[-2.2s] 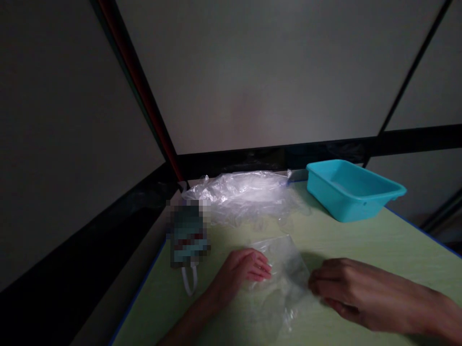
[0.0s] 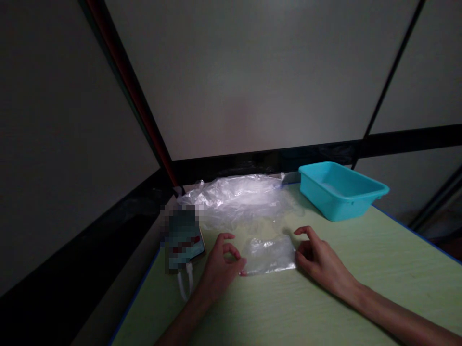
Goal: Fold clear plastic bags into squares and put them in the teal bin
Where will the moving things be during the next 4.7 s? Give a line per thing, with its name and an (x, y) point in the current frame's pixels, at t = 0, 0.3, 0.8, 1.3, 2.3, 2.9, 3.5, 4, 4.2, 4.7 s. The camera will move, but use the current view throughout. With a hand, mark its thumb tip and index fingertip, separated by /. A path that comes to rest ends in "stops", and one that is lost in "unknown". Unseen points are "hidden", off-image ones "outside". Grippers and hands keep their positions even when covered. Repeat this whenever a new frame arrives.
clear plastic bag: (269, 257) (269, 258) (268, 256) (272, 256) (270, 258) (272, 261) (276, 275) stops
left hand: (245, 259)/(234, 240) (244, 259)/(235, 241) (238, 251)/(234, 241) (305, 279)/(282, 241) (275, 285)/(265, 243) (253, 277)/(259, 242) (265, 280)/(269, 249) (282, 301)/(275, 255) stops
right hand: (300, 254)/(294, 237) (294, 258)/(283, 238) (284, 272)/(275, 239) (285, 272)/(273, 242) (291, 255)/(283, 238) (296, 251)/(292, 250) (299, 292)/(299, 296) (310, 293)/(303, 303) (310, 295)/(304, 307) (307, 292)/(290, 288)

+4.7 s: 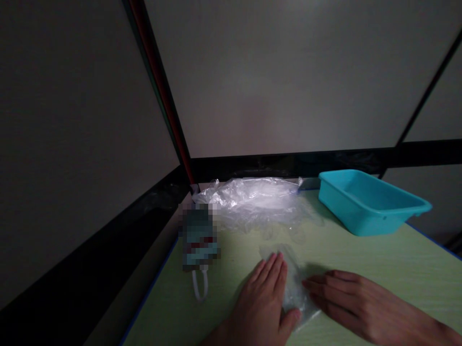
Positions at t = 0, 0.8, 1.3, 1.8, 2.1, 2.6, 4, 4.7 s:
clear plastic bag: (292, 289) (293, 282) (284, 263) (283, 264) (282, 265) (282, 267) stops
left hand: (303, 316)/(291, 265) (271, 271)/(281, 273) (275, 280)/(273, 259) (270, 282)/(260, 242) (270, 286)/(263, 243) (271, 285)/(265, 245) (305, 321)/(288, 263) unknown
right hand: (331, 312)/(308, 303) (317, 287)/(305, 289) (288, 250)/(291, 252) (287, 253)/(284, 243) (288, 253)/(283, 244) (290, 253)/(282, 244) (283, 286)/(268, 255) (283, 286)/(270, 254)

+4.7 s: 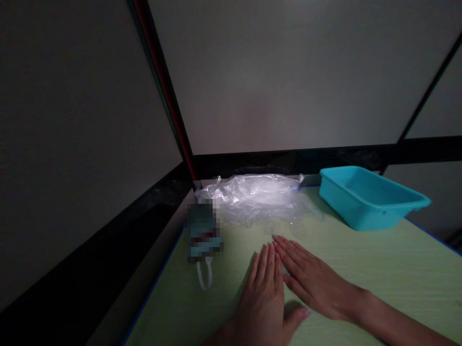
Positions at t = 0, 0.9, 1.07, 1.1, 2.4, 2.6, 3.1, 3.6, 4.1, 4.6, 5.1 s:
clear plastic bag: (283, 262) (283, 262) (283, 262) (283, 262) (293, 256) (293, 262) (295, 270) (293, 263) (290, 262) (290, 263) (287, 254)
right hand: (283, 278)/(271, 248) (286, 288)/(273, 245) (296, 286)/(280, 258) (297, 282)/(282, 262) (298, 242)/(292, 229) (297, 246)/(291, 231) (297, 250)/(288, 234) (297, 245)/(289, 227) (293, 254)/(283, 243) (292, 259)/(282, 242) (294, 249)/(289, 219)

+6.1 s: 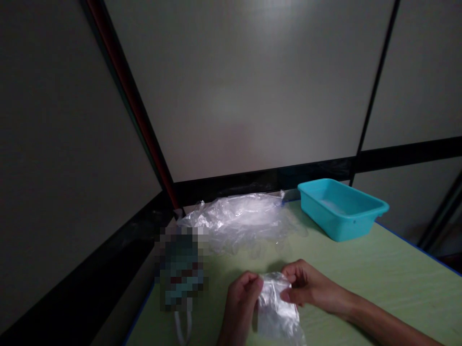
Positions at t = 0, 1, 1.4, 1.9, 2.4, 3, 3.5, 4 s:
clear plastic bag: (278, 306) (279, 306) (272, 296) (276, 299) (280, 301) (321, 214) (344, 193) (344, 207)
teal plastic bin: (339, 209) (339, 209) (339, 209) (339, 209) (339, 209) (339, 209) (334, 208) (347, 214)
left hand: (266, 279)/(260, 293) (267, 281)/(260, 299) (258, 275)/(253, 291) (262, 277)/(257, 293) (263, 277)/(259, 295) (301, 232)/(298, 232) (330, 203)/(323, 208) (330, 215)/(329, 213)
right hand: (280, 302)/(293, 294) (279, 296)/(288, 294) (283, 297)/(269, 263) (280, 295)/(266, 269) (279, 293)/(269, 290) (320, 209)/(310, 204) (350, 187)/(339, 184) (361, 191)/(351, 174)

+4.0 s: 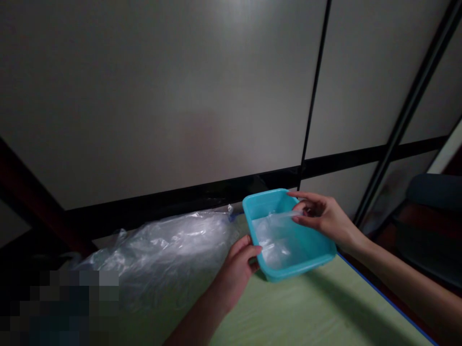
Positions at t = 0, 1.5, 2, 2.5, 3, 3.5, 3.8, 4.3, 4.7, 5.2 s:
clear plastic bag: (278, 236) (264, 309) (272, 314) (274, 320) (274, 320) (270, 268) (280, 247) (274, 241) stops
teal plastic bin: (287, 235) (292, 313) (303, 324) (309, 334) (306, 334) (283, 259) (287, 244) (290, 239) stops
left hand: (263, 248)/(264, 243) outside/(250, 332) outside/(255, 338) outside outside (265, 286)/(263, 280) (280, 248)/(274, 257) (270, 259)/(269, 267) outside outside
right hand: (293, 218)/(287, 196) (293, 307)/(275, 317) (280, 283)/(263, 287) (270, 307)/(263, 291) (268, 297)/(253, 274) (302, 256)/(294, 247) (304, 258)/(300, 247) (263, 270)/(253, 267) (188, 261)/(189, 247) (186, 261)/(189, 251)

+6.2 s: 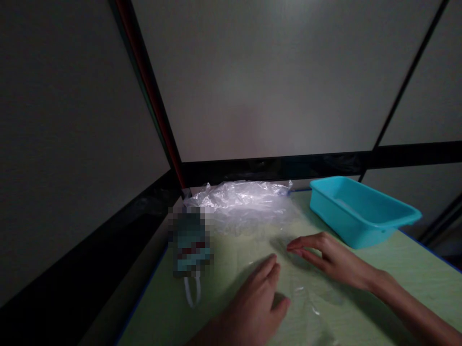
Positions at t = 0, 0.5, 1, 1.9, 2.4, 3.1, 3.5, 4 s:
clear plastic bag: (289, 284) (292, 292) (297, 299) (292, 294) (292, 290) stops
left hand: (287, 299)/(285, 263) (303, 344)/(307, 292) (311, 336)/(322, 318) (287, 289)/(279, 258) (279, 277)/(277, 254) (285, 283)/(273, 250) (285, 289)/(273, 250) (287, 291)/(270, 251)
right hand: (296, 251)/(287, 255) (292, 263)/(289, 268) (293, 267)/(285, 268) (292, 287)/(281, 253) (300, 275)/(289, 245) (307, 264)/(301, 236) (294, 276)/(284, 243) (299, 272)/(296, 239)

